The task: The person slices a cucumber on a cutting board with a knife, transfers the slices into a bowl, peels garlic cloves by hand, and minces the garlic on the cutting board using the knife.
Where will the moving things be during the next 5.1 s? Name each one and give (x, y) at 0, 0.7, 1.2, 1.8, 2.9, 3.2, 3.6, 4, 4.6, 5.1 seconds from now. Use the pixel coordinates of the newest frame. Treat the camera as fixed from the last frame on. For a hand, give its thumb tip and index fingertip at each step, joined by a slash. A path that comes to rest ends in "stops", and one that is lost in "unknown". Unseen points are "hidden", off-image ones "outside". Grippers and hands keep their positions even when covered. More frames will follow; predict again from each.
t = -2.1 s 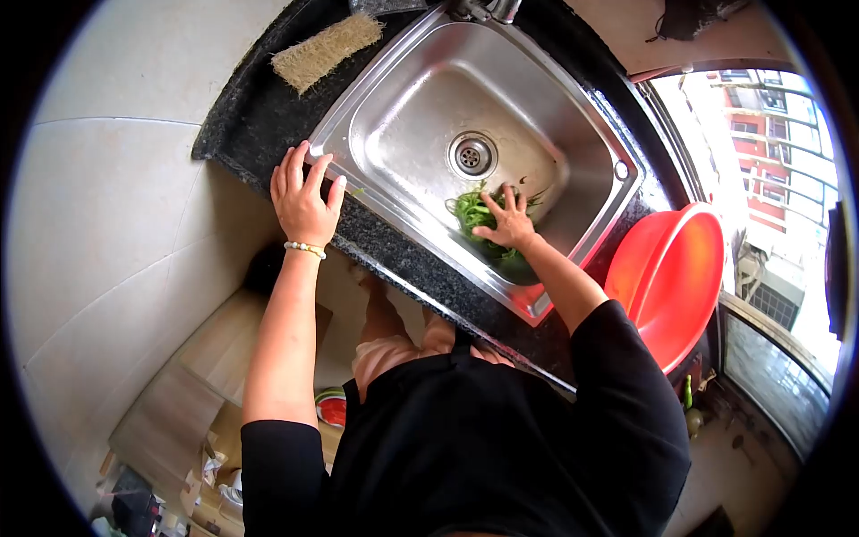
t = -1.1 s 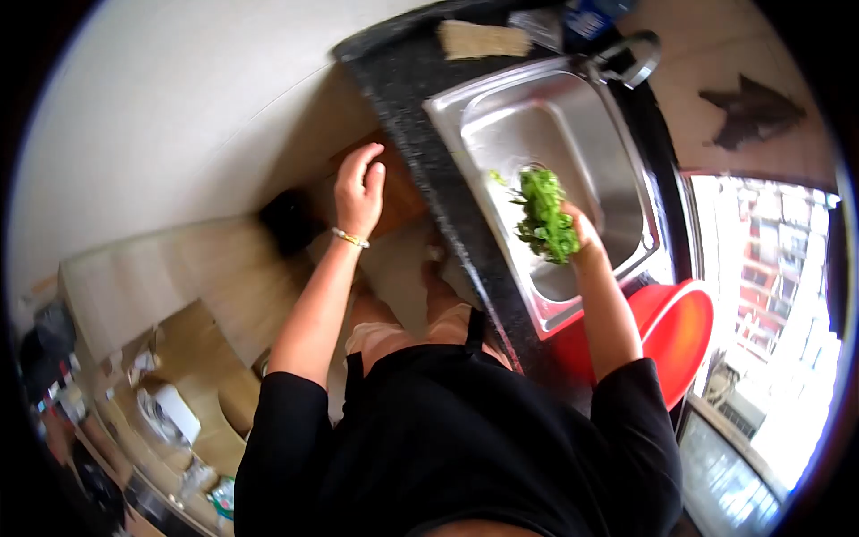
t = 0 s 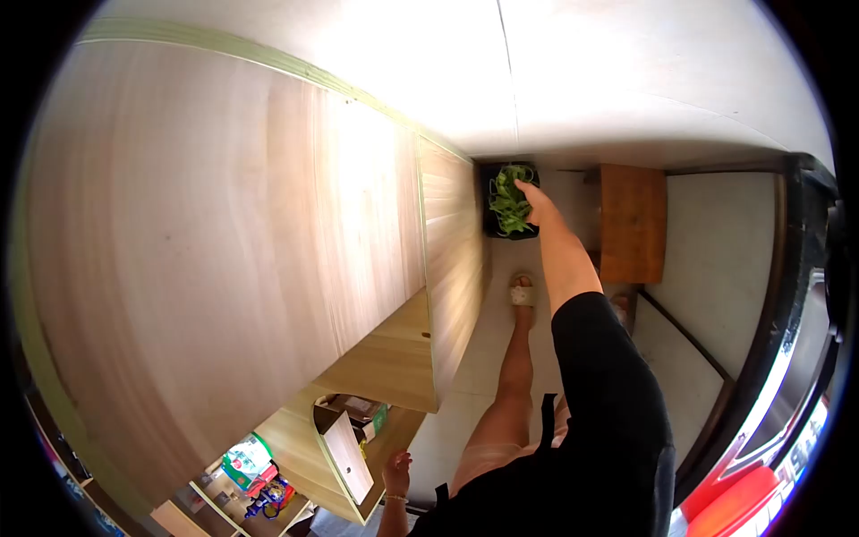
small green peel scrap: (750, 320) (750, 320) (750, 320) (750, 320) (750, 316) (767, 325) (765, 327) hidden hidden hidden
left hand: (404, 457)/(406, 451) (503, 406)/(503, 406) (781, 372)/(794, 360) (795, 343)/(798, 338) (798, 338)/(801, 341) (806, 338)/(809, 341) (636, 390)/(642, 392) (558, 364)/(562, 356) unknown
right hand: (514, 181)/(515, 189) (754, 313)/(747, 317) (761, 411)/(763, 407) (761, 386)/(765, 385) (758, 330)/(757, 326) (773, 335)/(771, 332) (780, 347)/(786, 337) (730, 263)/(722, 270) unknown

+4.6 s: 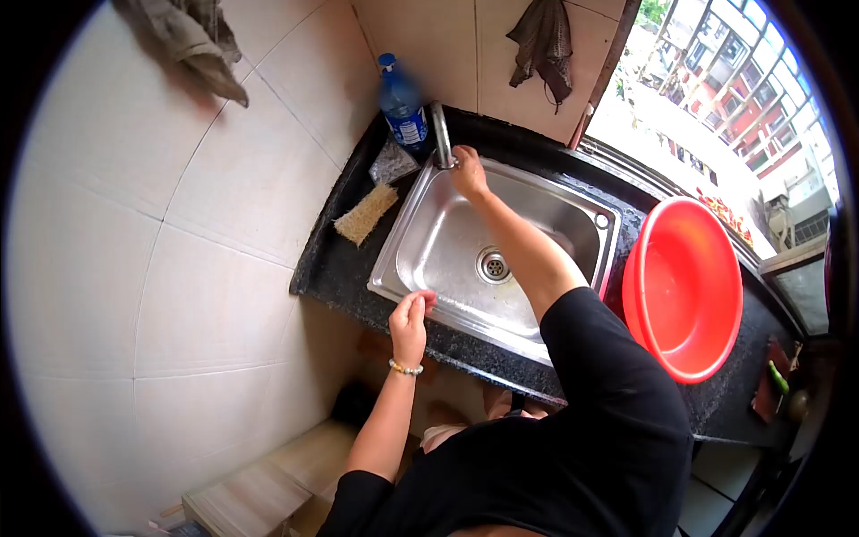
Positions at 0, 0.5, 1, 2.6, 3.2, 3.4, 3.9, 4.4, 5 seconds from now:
left hand: (417, 296)/(430, 295) (440, 176)/(449, 172) (445, 182)/(456, 186) (510, 225)/(500, 241) (500, 274)/(495, 273) (541, 272)/(544, 256) (755, 370)/(755, 364) (718, 418)/(721, 418) (670, 484)/(675, 487)
right hand: (447, 163)/(454, 147) (424, 194)/(434, 185) (428, 189)/(429, 183) (540, 228)/(518, 247) (602, 375)/(616, 347) (660, 429)/(674, 414) (649, 483)/(653, 480) (586, 531)/(578, 532) outside

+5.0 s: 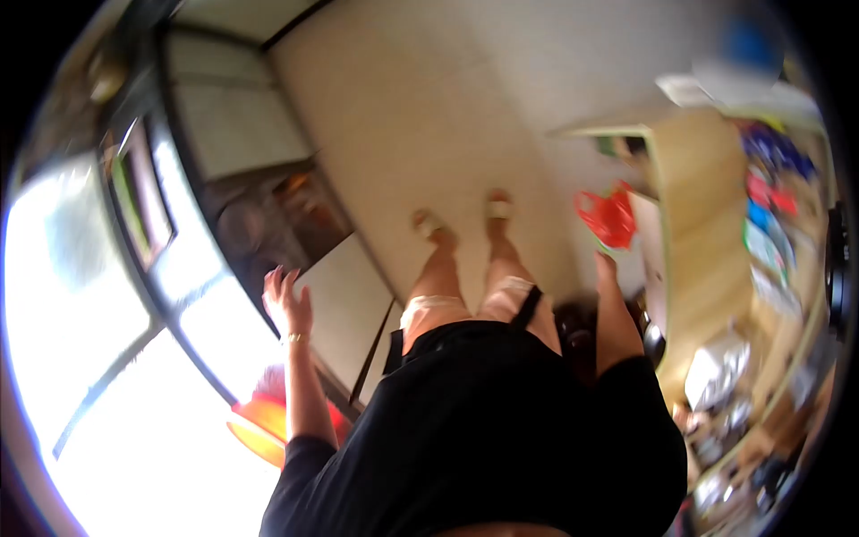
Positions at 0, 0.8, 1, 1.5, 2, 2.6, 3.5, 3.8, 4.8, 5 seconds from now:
clear glass bowl: hidden hidden hidden hidden (281, 227) (164, 190) (119, 235) (126, 232) stops
red-brown cutting board: (142, 195) (142, 195) (142, 195) (142, 195) (142, 195) (142, 195) (157, 186) (159, 188) (177, 190) (177, 190)
left hand: (303, 291)/(295, 275) (302, 287)/(296, 286) (310, 279)/(305, 281) (310, 273)/(307, 273) (304, 268)/(305, 266) (162, 232)/(165, 211) (126, 248)/(128, 249) (133, 246)/(134, 246) (137, 239)/(147, 241) (130, 239)/(137, 246)
right hand: (594, 252)/(590, 255) (375, 217)/(379, 212) (320, 242)/(323, 239) (308, 267)/(312, 264) (295, 217)/(300, 216) (176, 173)/(183, 168) (139, 142)/(132, 135) (142, 141)/(130, 136) (57, 137)/(64, 140) (57, 139)/(65, 141)

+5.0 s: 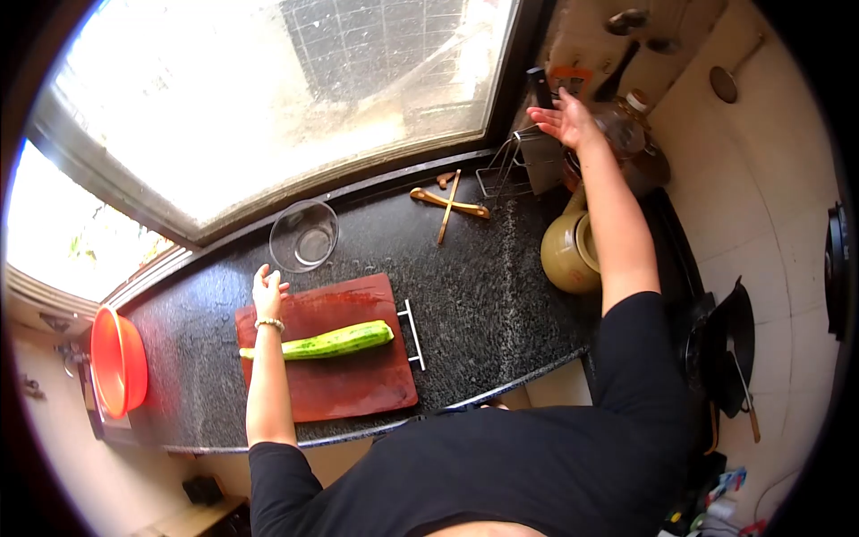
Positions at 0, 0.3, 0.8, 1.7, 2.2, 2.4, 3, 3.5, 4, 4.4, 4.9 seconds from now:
long peeled cucumber: (322, 345) (316, 345) (315, 369) (311, 371) (310, 370) (310, 370) (310, 370) (303, 371) (293, 378) (289, 381) (286, 383)
cleaver with black handle: (542, 141) (555, 103) (406, 248) (374, 346) (377, 344) (375, 345) (357, 352) (337, 356) (312, 366) (294, 372) (279, 378)
left hand: (279, 272)/(273, 267) (331, 351)/(322, 326) (338, 380)/(327, 361) (339, 376)/(325, 366) (338, 375)/(327, 368) (339, 375)/(327, 368) (338, 378)/(326, 371) (337, 378)/(323, 371) (287, 386)/(273, 384) stops
right hand: (561, 85)/(542, 101) (599, 60)/(573, 66) (475, 296)/(469, 274) (413, 344)/(406, 338) (413, 345)/(406, 339) (409, 347)/(403, 341) (386, 352)/(385, 346) (362, 358)/(363, 348) (335, 367)/(335, 358) (314, 373)/(315, 364) (295, 377)/(295, 370)

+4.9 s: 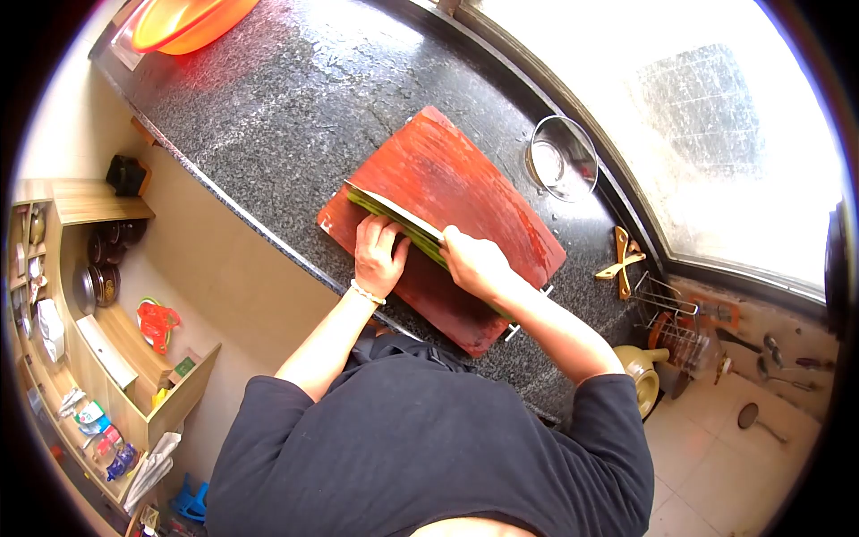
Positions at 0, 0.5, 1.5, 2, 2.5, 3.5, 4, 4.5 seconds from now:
long peeled cucumber: (419, 238) (421, 239) (470, 246) (470, 246) (479, 247) (459, 213) stops
lengthwise cucumber half: hidden hidden (437, 262) (431, 264) (401, 252) stops
cleaver with black handle: (397, 212) (403, 217) (538, 339) (543, 348) (571, 323) (528, 257) (512, 239) (516, 253)
left hand: (405, 238)/(401, 225) (398, 242)/(402, 227) (419, 259)/(422, 242) (444, 287)/(464, 281) (470, 260)/(493, 252) (503, 250)/(514, 245) (502, 246)/(512, 243) (493, 245)/(501, 244)
right hand: (444, 249)/(451, 244) (450, 255)/(456, 248) (569, 376)/(577, 376) (570, 389)/(577, 389) (566, 372)/(573, 363) (550, 307)/(552, 303) (535, 289)/(538, 286) (537, 305)/(540, 300)

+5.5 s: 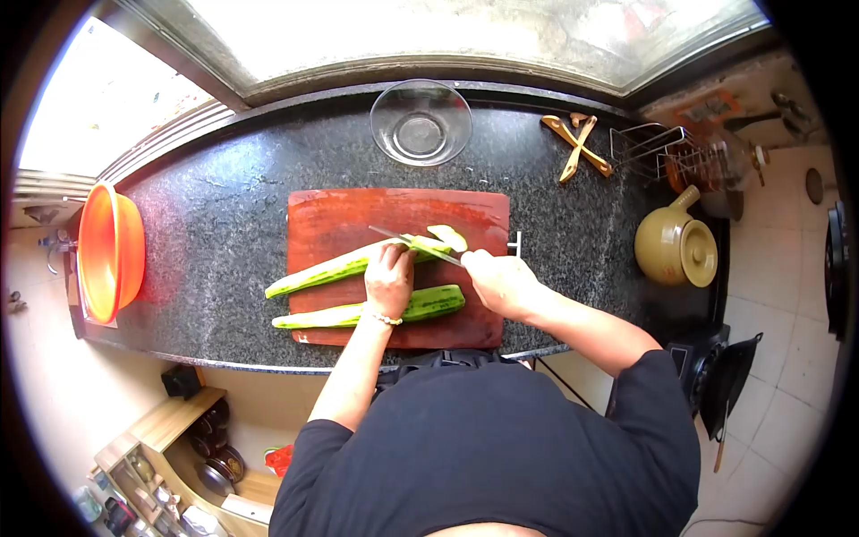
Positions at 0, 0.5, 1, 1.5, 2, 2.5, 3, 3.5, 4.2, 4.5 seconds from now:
long peeled cucumber: (346, 264) (338, 267) (329, 271) (322, 273) (317, 276) (317, 277) (320, 275) (341, 266) (333, 266) (327, 268)
cleaver with black handle: (417, 246) (408, 253) (397, 256) (377, 255) (362, 255) (357, 254) (390, 258) (395, 255) (375, 250) (359, 254)
bunch of cucumber slices: (444, 239) (444, 239) (444, 239) (444, 239) (444, 239) (444, 239) (422, 238) stops
left hand: (407, 258)/(412, 252) (400, 261)/(403, 258) (391, 266)/(393, 261) (380, 269)/(381, 264) (366, 272)/(367, 268) (345, 277)/(337, 268) (341, 281)/(331, 259) (377, 274)/(375, 265) (363, 270)/(364, 266) (362, 273)/(362, 267)
right hand: (477, 274)/(473, 265) (469, 280)/(466, 270) (453, 283)/(449, 273) (432, 281)/(431, 276) (417, 279)/(412, 273) (408, 276)/(407, 274) (440, 280)/(429, 256) (445, 287)/(430, 253) (425, 285)/(420, 273) (413, 285)/(407, 275)

